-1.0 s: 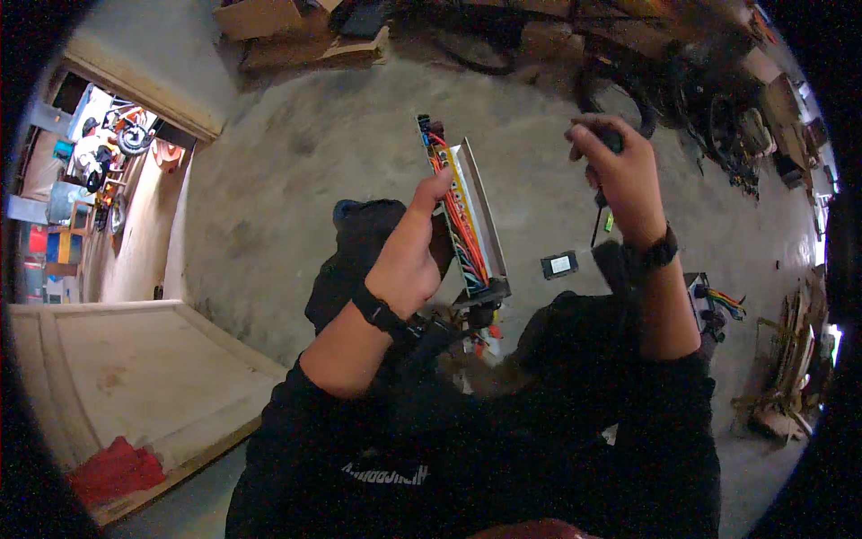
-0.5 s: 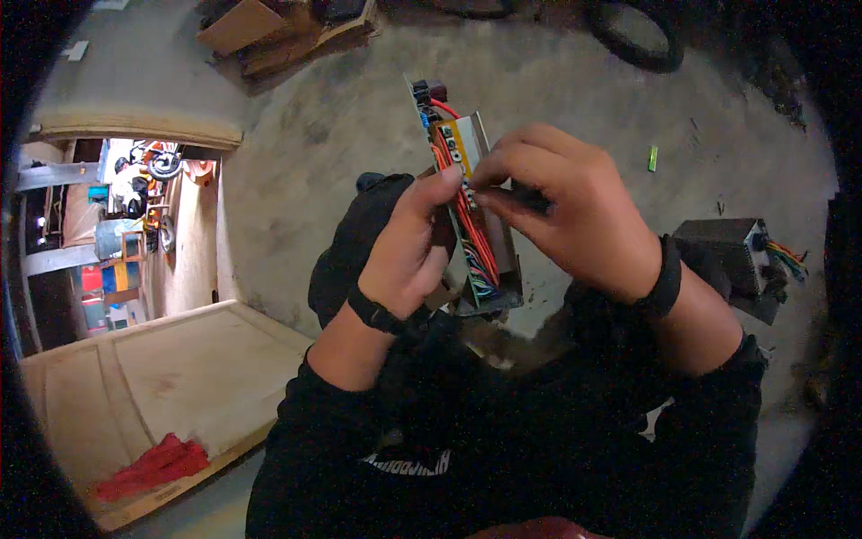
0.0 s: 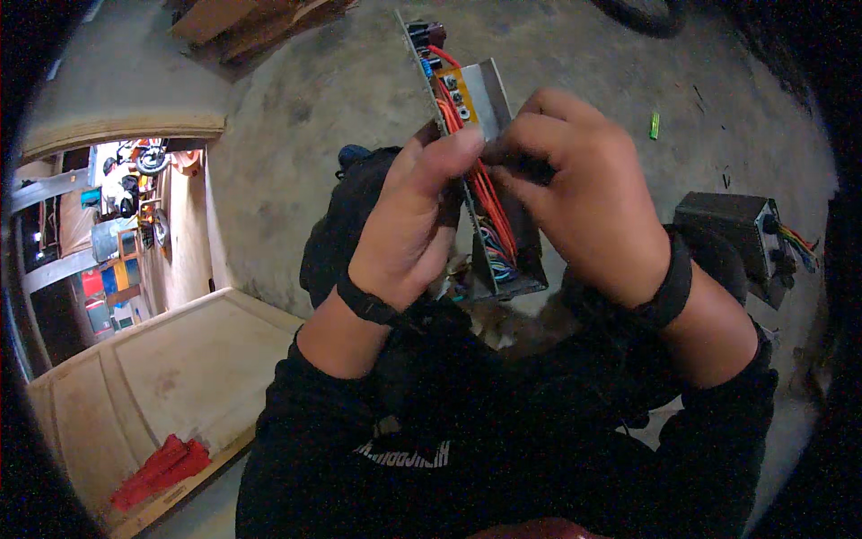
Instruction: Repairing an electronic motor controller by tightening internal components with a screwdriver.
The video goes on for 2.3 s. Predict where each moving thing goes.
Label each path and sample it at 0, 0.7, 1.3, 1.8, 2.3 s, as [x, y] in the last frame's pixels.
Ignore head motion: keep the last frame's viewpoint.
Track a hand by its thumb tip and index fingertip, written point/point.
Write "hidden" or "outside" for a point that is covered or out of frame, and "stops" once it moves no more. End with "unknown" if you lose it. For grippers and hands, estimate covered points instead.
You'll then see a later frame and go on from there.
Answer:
motor controller circuit board with wires and heat sink: [482, 175] [497, 174] stops
black-handled screwdriver: [536, 170] [548, 177] [667, 197] stops
left hand: [467, 132]/[491, 123] [484, 127]/[507, 128] [491, 127]/[513, 130] [492, 128]/[515, 133] [490, 134]/[506, 135]
right hand: [510, 169]/[514, 152] [525, 167]/[531, 150] [522, 169]/[543, 159] [526, 173]/[539, 161] [519, 183]/[532, 169]

